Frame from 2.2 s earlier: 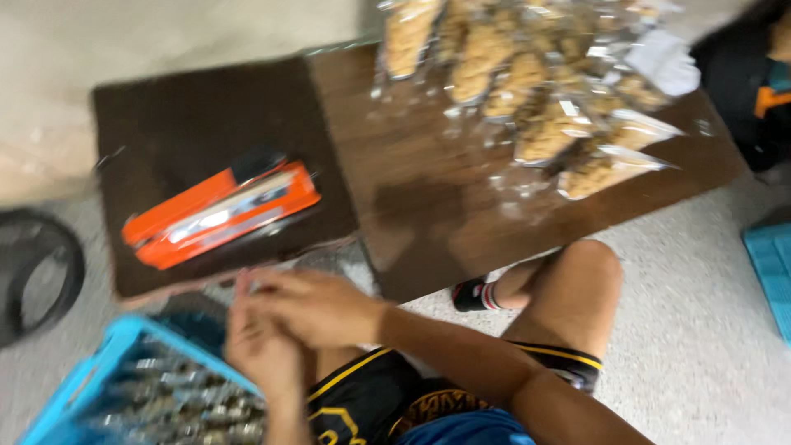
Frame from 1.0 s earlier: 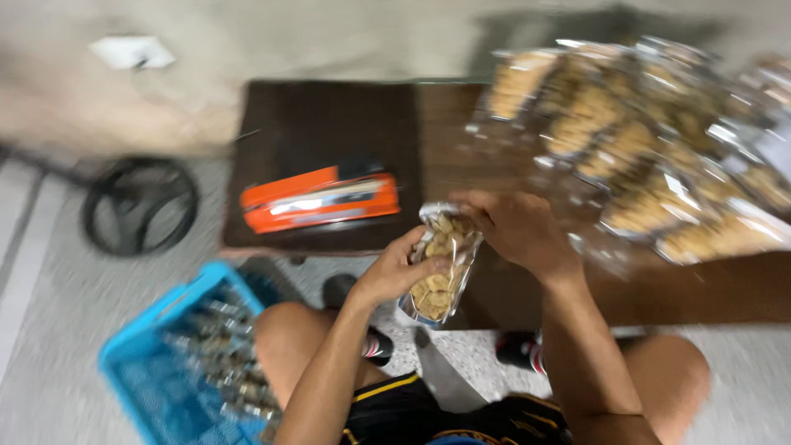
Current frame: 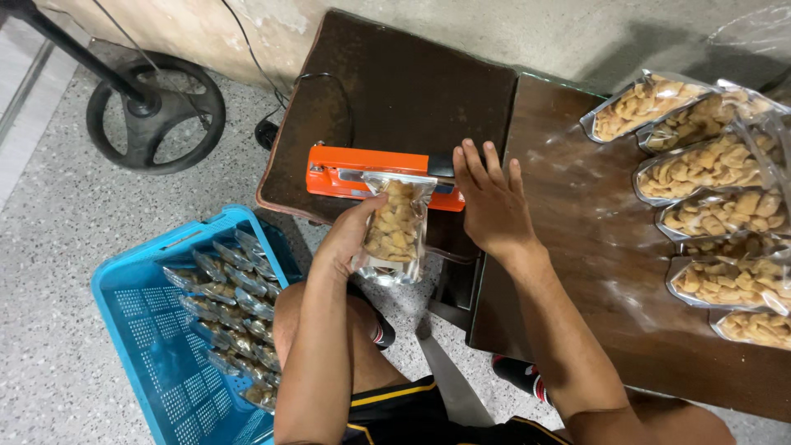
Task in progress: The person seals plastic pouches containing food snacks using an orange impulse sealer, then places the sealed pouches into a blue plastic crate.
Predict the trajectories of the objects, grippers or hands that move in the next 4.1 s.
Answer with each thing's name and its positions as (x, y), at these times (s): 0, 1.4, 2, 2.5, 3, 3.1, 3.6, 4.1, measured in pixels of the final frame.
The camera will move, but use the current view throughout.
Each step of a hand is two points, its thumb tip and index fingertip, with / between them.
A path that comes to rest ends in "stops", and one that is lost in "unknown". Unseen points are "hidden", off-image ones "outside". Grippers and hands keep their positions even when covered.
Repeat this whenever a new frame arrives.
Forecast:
orange impulse sealer: (383, 174) (390, 187) (398, 195) (393, 188) (391, 174) (391, 173) (393, 167) (393, 162)
clear snack pouch: (395, 226) (402, 241) (417, 303) (407, 242) (399, 226) (398, 225) (400, 222) (406, 228)
left hand: (383, 197)/(406, 205) (394, 217)/(415, 223) (403, 278)/(425, 273) (394, 214)/(416, 219) (388, 192)/(415, 201) (388, 193)/(415, 202) (391, 189)/(414, 199) (398, 197)/(419, 202)
right hand: (474, 196)/(460, 151) (474, 199)/(462, 150) (469, 236)/(455, 208) (487, 198)/(475, 147) (484, 199)/(471, 153) (484, 199)/(471, 152) (489, 195)/(475, 149) (484, 189)/(482, 132)

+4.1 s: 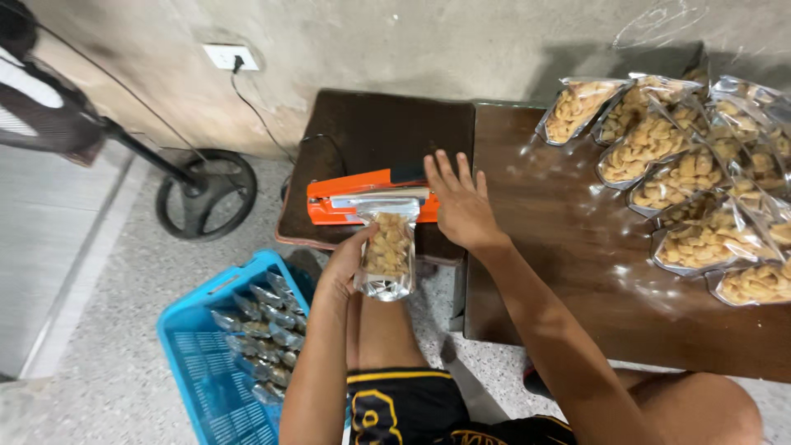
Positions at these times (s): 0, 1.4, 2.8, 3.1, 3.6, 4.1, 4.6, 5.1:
orange impulse sealer: (372, 198) (378, 203) (378, 203) (378, 203) (378, 203) (389, 204) stops
clear snack pouch: (709, 245) hidden (701, 227) (683, 262) (456, 260) (400, 245) stops
left hand: (375, 224)/(397, 226) (242, 427)/(232, 426) (615, 239)/(629, 223) (636, 259)/(612, 209) (458, 250)/(459, 240) (388, 224)/(406, 225) (385, 221)/(396, 218) (385, 221)/(397, 219)
right hand: (447, 205)/(431, 159) (286, 441)/(268, 412) (745, 221)/(754, 211) (722, 249)/(718, 243) (491, 202)/(495, 159) (463, 201)/(442, 165) (464, 208)/(441, 169) (464, 208)/(439, 168)

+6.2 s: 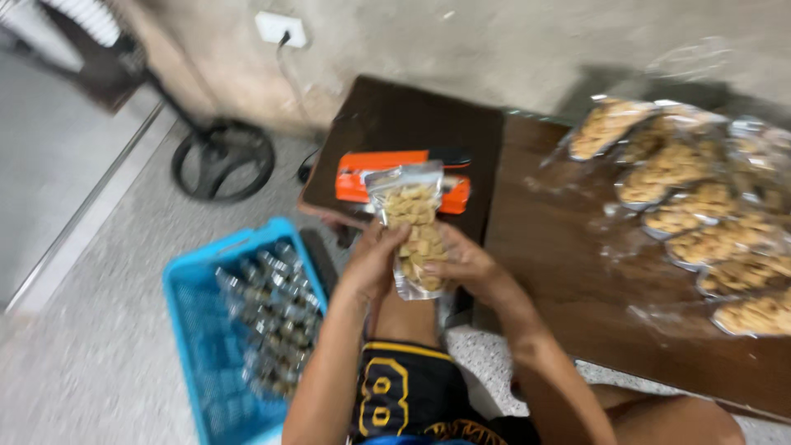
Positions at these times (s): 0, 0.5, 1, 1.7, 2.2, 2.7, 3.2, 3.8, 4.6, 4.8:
clear snack pouch: (413, 231) (273, 316) (235, 394) hidden hidden hidden hidden hidden hidden hidden
clear snack pouch: (664, 172) (664, 172) (664, 172) (664, 172) (630, 159) (595, 184) (448, 238) (413, 227) stops
left hand: (408, 225)/(403, 204) (242, 314)/(247, 274) (235, 400)/(226, 392) (324, 294)/(329, 293) (518, 190)/(508, 203) (522, 203)/(512, 181) (449, 218)/(453, 210) (406, 198)/(416, 197) stops
right hand: (428, 269)/(420, 227) (308, 342)/(290, 297) (268, 365)/(249, 318) (321, 307)/(306, 263) (633, 158)/(649, 129) (627, 170)/(616, 155) (482, 179)/(475, 136) (479, 192)/(460, 155) stops

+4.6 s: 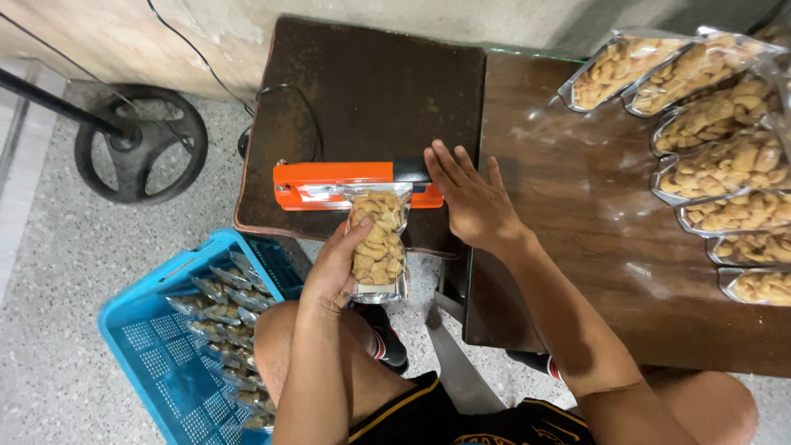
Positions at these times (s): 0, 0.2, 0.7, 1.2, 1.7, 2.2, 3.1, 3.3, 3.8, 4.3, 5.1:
clear snack pouch: (377, 241) (380, 242) (410, 280) (471, 293) (381, 357) (217, 394) hidden hidden hidden hidden hidden
clear snack pouch: (719, 168) (719, 168) (719, 168) (719, 168) (719, 168) (719, 168) (719, 168) (719, 168) (719, 168) (684, 173) (394, 243)
left hand: (366, 220)/(378, 209) (368, 219)/(380, 208) (399, 259)/(406, 235) (454, 263)/(471, 252) (409, 339)/(399, 283) (207, 375)/(214, 353) (154, 312)/(151, 321) (164, 296)/(159, 287) (539, 221)/(545, 206) (591, 199)/(576, 166) (388, 228)/(392, 210)
right hand: (460, 197)/(431, 151) (461, 201)/(431, 152) (480, 214)/(463, 154) (520, 222)/(520, 183) (443, 282)/(427, 270) (254, 358)/(247, 326) (246, 352)/(239, 329) (245, 328)/(234, 303) (609, 209)/(627, 173) (715, 160)/(713, 152) (477, 194)/(450, 149)

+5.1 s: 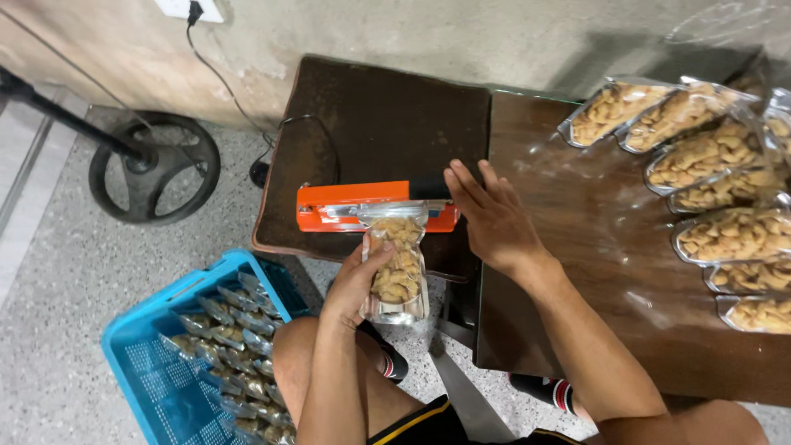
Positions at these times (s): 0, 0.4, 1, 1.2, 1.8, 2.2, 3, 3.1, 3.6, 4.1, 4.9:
clear snack pouch: (395, 262) (385, 260) (385, 256) (385, 254) (403, 281) (425, 299) (171, 410) (154, 417) hidden hidden hidden
clear snack pouch: (612, 111) (612, 111) (612, 111) (612, 111) (612, 111) (612, 111) (612, 111) (612, 111) (612, 111) (612, 111) (590, 123)
left hand: (389, 246)/(394, 230) (380, 239)/(389, 232) (381, 236)/(387, 228) (380, 235)/(387, 226) (399, 266)/(404, 252) (416, 295)/(425, 270) (154, 427)/(135, 418) (148, 429)/(125, 428) (182, 373)/(163, 375) (238, 294)/(235, 275) (503, 233)/(502, 222)
right hand: (476, 215)/(450, 172) (477, 221)/(447, 179) (476, 218)/(445, 177) (473, 217)/(444, 175) (476, 212)/(454, 159) (470, 234)/(457, 203) (221, 411)/(190, 386) (233, 414)/(208, 392) (253, 389)/(232, 371) (268, 336)/(242, 297) (632, 108)/(615, 98)

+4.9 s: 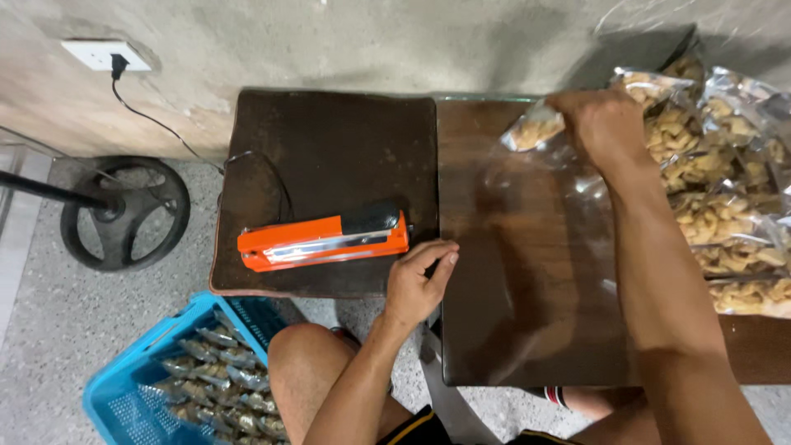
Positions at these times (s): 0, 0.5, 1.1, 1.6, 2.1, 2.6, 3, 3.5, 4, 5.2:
clear snack pouch: (535, 127) (434, 289) (354, 272) (352, 273) (350, 279) (348, 275) (355, 283) (395, 299) (306, 377) hidden
left hand: (455, 257)/(454, 245) (435, 299)/(430, 262) (330, 261)/(348, 255) (327, 260)/(345, 251) (326, 262)/(344, 252) (327, 261)/(345, 253) (342, 279)/(356, 271) (390, 323)/(399, 294) (250, 413)/(190, 364) (151, 430)/(146, 423)
right hand: (571, 110)/(553, 101) (443, 239)/(433, 210) (419, 234)/(383, 200) (420, 232)/(386, 200) (425, 240)/(389, 201) (420, 237)/(388, 199) (421, 238)/(385, 200) (432, 267)/(422, 249) (252, 409)/(232, 405) (215, 443)/(169, 424)

